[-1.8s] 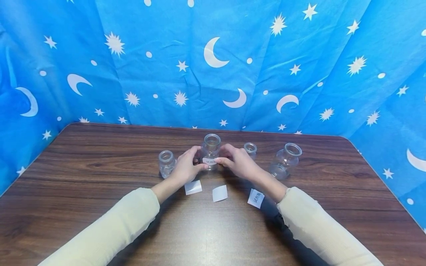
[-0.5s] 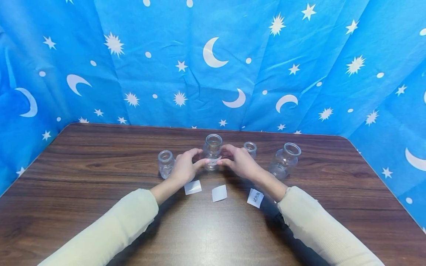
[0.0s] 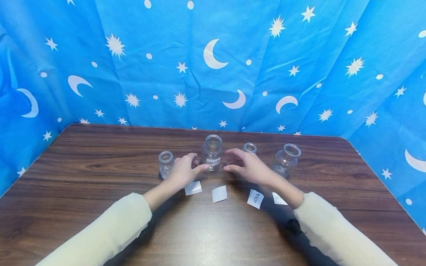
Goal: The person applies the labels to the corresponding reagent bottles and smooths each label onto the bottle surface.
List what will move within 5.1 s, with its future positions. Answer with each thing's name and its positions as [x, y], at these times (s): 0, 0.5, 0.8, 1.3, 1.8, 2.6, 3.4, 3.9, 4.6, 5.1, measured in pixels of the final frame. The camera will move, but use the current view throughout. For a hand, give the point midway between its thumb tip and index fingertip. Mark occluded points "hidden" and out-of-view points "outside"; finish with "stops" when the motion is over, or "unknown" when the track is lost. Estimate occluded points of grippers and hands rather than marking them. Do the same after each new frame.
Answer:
white backing paper: [220, 194] [220, 194] [218, 192] [214, 189] [216, 186] [216, 181] [216, 176] stops
left hand: [206, 160] [233, 182] [249, 197] [252, 199] [251, 198] [252, 193] [254, 194] [253, 195] [253, 195] [253, 191]
right hand: [227, 161] [261, 188] [262, 193] [258, 196] [258, 196] [261, 192] stops

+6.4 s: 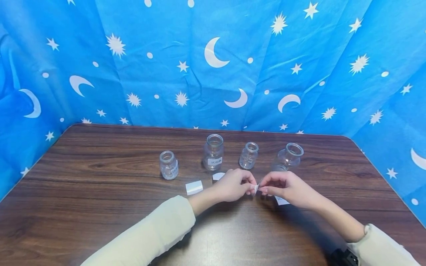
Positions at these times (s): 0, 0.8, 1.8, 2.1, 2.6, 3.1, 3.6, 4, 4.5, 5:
white handwritten label: [257, 188] [262, 193] [267, 182] [261, 179] [256, 177] [256, 175] [255, 174] [254, 172] [252, 168] [249, 165]
left hand: [256, 187] [251, 185] [252, 178] [257, 180] [257, 179] [258, 179] [253, 176] [251, 171] [249, 165] [245, 158]
right hand: [263, 189] [270, 195] [278, 187] [269, 182] [262, 178] [261, 178] [264, 175] [263, 174] [261, 170] [259, 167]

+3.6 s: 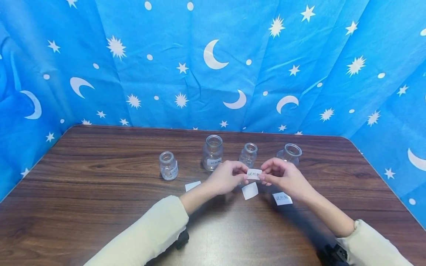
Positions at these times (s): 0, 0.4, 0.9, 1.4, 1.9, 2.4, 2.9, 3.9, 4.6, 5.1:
white handwritten label: [254, 174] [253, 172] [251, 168] [248, 165] [248, 165] [247, 165] [248, 168] stops
left hand: [252, 176] [250, 172] [248, 166] [244, 159] [244, 158] [244, 160] [245, 163] [246, 165] stops
right hand: [262, 175] [261, 175] [260, 170] [258, 167] [258, 166] [258, 163] [257, 162] [257, 164] stops

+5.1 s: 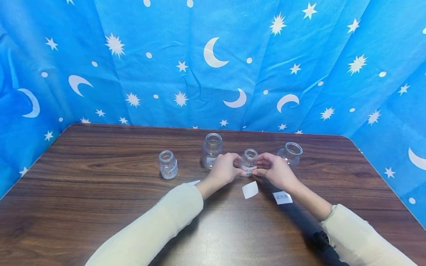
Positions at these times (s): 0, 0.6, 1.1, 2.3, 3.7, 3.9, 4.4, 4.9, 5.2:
white handwritten label: [282, 197] [282, 197] [282, 197] [282, 198] [282, 200] [283, 201] [280, 196] [268, 191] [262, 188]
left hand: [246, 166] [247, 165] [247, 163] [274, 190] [276, 198] [276, 199] [275, 194] [260, 189] [254, 186]
right hand: [256, 166] [256, 169] [255, 165] [285, 192] [290, 197] [290, 198] [288, 194] [277, 189] [273, 186]

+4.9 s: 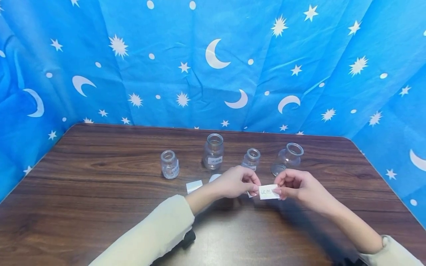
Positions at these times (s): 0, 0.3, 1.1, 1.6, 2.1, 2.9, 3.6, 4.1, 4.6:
white handwritten label: [269, 191] [263, 188] [259, 190] [265, 189] [287, 187] [282, 185] [277, 184] [284, 183] [288, 175]
white backing paper: hidden hidden hidden [259, 185] [264, 188] [271, 196] stops
left hand: [261, 189] [255, 186] [259, 188] [258, 186] [257, 187] [271, 185] [278, 185] [279, 183] [282, 174]
right hand: [278, 189] [274, 186] [262, 189] [274, 190] [299, 189] [294, 188] [285, 185] [291, 185] [296, 177]

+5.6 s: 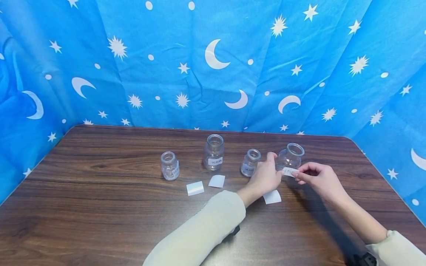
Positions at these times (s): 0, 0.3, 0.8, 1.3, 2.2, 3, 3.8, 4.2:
right hand: [298, 173] [298, 173] [298, 171] [300, 167] [299, 165] [296, 166] [293, 165] [292, 165]

